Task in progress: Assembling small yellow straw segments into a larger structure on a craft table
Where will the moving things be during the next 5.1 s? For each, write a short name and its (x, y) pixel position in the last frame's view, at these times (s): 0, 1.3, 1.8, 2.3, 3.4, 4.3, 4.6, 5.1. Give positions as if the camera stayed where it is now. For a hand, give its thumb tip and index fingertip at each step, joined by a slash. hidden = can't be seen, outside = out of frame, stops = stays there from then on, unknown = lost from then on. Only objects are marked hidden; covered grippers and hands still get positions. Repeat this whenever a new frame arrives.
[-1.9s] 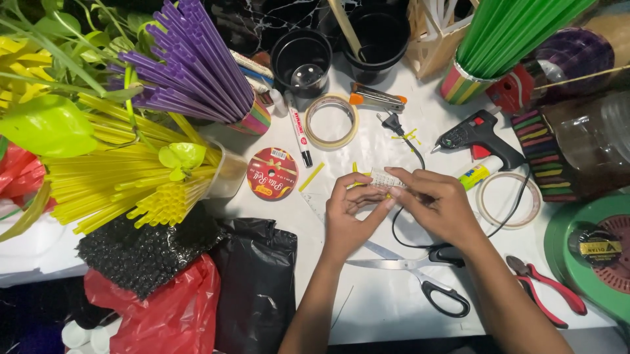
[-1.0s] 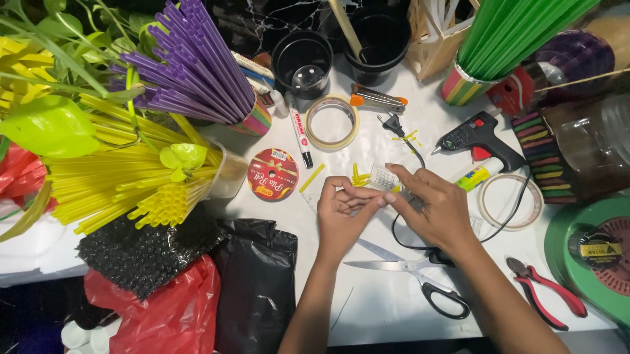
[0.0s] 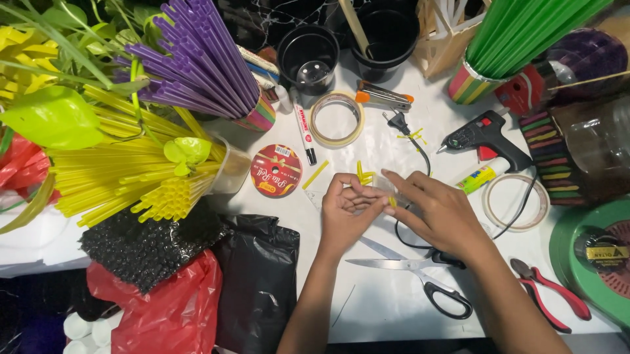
small yellow straw piece: (392, 202) (398, 201) (400, 203) (394, 200) (387, 189) (400, 195) (406, 192) (409, 193)
short clear plastic ruler: (386, 185) (393, 188) (391, 190) (404, 181) (384, 179) (386, 184) (390, 187) (392, 190)
left hand: (387, 201)/(361, 190) (397, 207)/(365, 201) (397, 208)/(366, 203) (388, 202)/(360, 199) (383, 195)/(381, 180) (390, 199)/(389, 186) (389, 200)/(385, 172) (394, 203)/(382, 182)
right hand: (388, 207)/(385, 176) (402, 195)/(394, 181) (398, 196)/(384, 194) (413, 185)/(399, 177) (397, 203)/(383, 172) (390, 201)/(394, 189) (396, 200)/(399, 203) (400, 201)/(393, 208)

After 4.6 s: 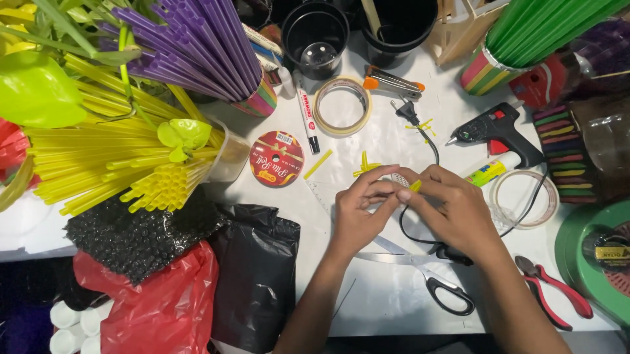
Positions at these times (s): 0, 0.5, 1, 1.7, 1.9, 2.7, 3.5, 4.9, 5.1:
small yellow straw piece: (414, 186) (418, 187) (423, 189) (423, 187) (421, 186) hidden (416, 212) (413, 209) (412, 208)
short clear plastic ruler: (398, 180) (401, 183) (403, 186) (400, 179) (401, 180) (410, 196) (411, 198) hidden hidden
left hand: (397, 194)/(395, 164) (402, 197)/(391, 174) (402, 200)/(391, 184) (404, 195)/(403, 177) (406, 194)/(405, 177) (410, 205)/(406, 188) (410, 206)/(409, 185) (404, 203)/(408, 188) (405, 202)/(409, 189)
right hand: (404, 193)/(405, 197) (408, 195)/(399, 201) (401, 189)/(388, 201) (413, 192)/(404, 206) (409, 189)/(393, 204) (420, 212)/(407, 187) (413, 205)/(403, 184) stops

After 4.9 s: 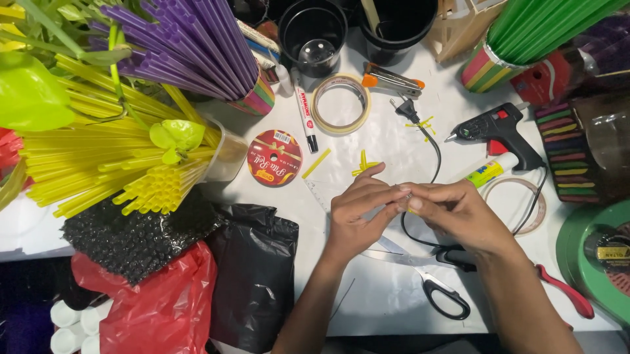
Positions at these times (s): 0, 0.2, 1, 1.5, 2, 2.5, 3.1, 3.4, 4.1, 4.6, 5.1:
small yellow straw piece: (412, 209) (411, 208) (407, 204) (404, 202) (407, 210) (410, 213) (411, 183) (409, 185) (409, 203) (411, 200) (390, 178)
short clear plastic ruler: hidden hidden hidden hidden hidden hidden (433, 187) (430, 191) (433, 190) (433, 189) (418, 181)
left hand: (404, 203)/(407, 189) (404, 203)/(408, 190) (404, 201)/(408, 190) (400, 199)/(405, 191) (402, 200)/(408, 196) (402, 200)/(407, 194) (402, 194)/(402, 184) (403, 191)/(402, 188) (403, 200)/(404, 204) (405, 206)/(406, 204) (385, 184)/(383, 189)
right hand: (410, 203)/(397, 183) (408, 205)/(399, 183) (406, 207)/(397, 185) (407, 208)/(397, 187) (411, 208)/(402, 188) (414, 207)/(401, 192) (412, 194)/(415, 190) (411, 194)/(412, 191) (417, 193)/(410, 202) (423, 195)/(419, 197) (426, 190)/(428, 191)

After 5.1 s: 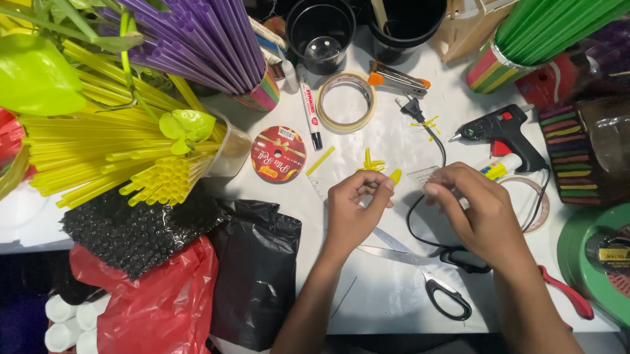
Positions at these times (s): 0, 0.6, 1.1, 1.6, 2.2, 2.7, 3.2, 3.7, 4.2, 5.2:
small yellow straw piece: (395, 177) (409, 182) (406, 190) (409, 188) (400, 197) (405, 196) (407, 199) (404, 204) (404, 194) (414, 197)
short clear plastic ruler: (423, 180) (420, 201) (424, 209) (426, 205) (419, 209) (423, 211) (425, 211) (423, 214) (430, 208) (412, 181)
left hand: (390, 183)/(388, 188) (393, 187)/(397, 183) (394, 189)/(395, 184) (396, 191)/(401, 188) (393, 189)/(393, 184) (395, 195)/(399, 191) (399, 195)/(402, 192) (398, 193)/(401, 187) (394, 188)/(397, 184) (402, 198)/(403, 198)
right hand: (431, 189)/(433, 190) (410, 212)/(404, 163) (408, 229)/(407, 185) (409, 221)/(410, 187) (399, 217)/(395, 190) (397, 226)/(401, 178) (401, 227)/(406, 193) (403, 219)/(404, 202) (402, 221)/(407, 184) (409, 201)/(408, 161)

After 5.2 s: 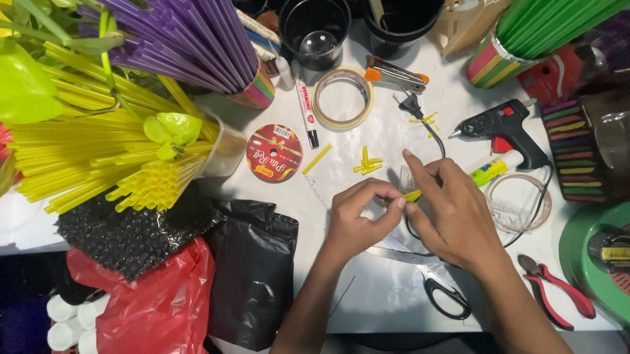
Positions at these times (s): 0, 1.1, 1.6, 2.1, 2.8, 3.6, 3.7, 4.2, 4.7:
small yellow straw piece: (411, 197) (420, 201) (424, 205) (421, 199) (415, 193) (407, 186) (404, 184) (398, 173) (399, 171)
short clear plastic ruler: (409, 180) (419, 185) (415, 190) (440, 173) (415, 184) (438, 175) (437, 174) (412, 180) (405, 184)
left hand: (398, 197)/(399, 198) (411, 201)/(419, 197) (407, 200)/(418, 196) (407, 198)/(409, 194) (414, 202)/(416, 197) (400, 192)/(399, 191) (399, 190)/(397, 192) (391, 183)/(391, 185) (391, 184)/(394, 182)
right hand: (406, 200)/(405, 160) (415, 188)/(403, 183) (423, 193)/(404, 196) (448, 175)/(434, 159) (414, 187)/(406, 169) (443, 177)/(436, 149) (434, 175)/(433, 154) (424, 185)/(410, 168) (411, 190)/(400, 162)

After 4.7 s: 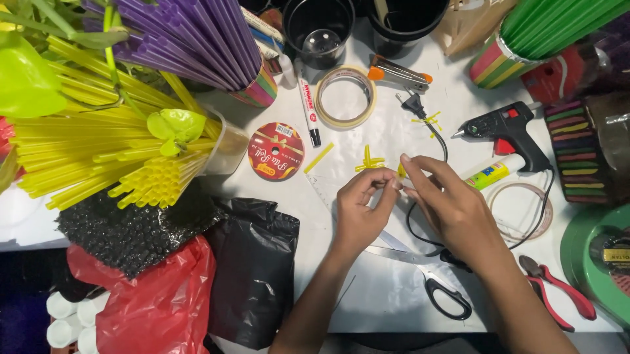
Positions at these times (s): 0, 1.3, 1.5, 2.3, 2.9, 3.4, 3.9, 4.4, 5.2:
small yellow straw piece: (402, 170) (377, 159) (396, 170) (414, 190) (414, 195) (411, 191) (416, 184) hidden hidden
short clear plastic ruler: (409, 182) (511, 218) stops
left hand: (393, 183)/(396, 181) (367, 168)/(369, 165) (385, 173)/(387, 170) (406, 192)/(408, 188) (407, 197)/(412, 195) (402, 190)/(403, 179) (404, 189)/(413, 180) (406, 185)/(410, 180) (396, 179)/(402, 175)
right hand: (413, 189)/(403, 160) (404, 188)/(401, 179) (415, 178)/(409, 159) (418, 181)/(414, 195) (417, 184)/(417, 201) (418, 188)/(410, 201) (423, 179)/(415, 196) (413, 186)/(412, 181) (409, 177)/(402, 173)

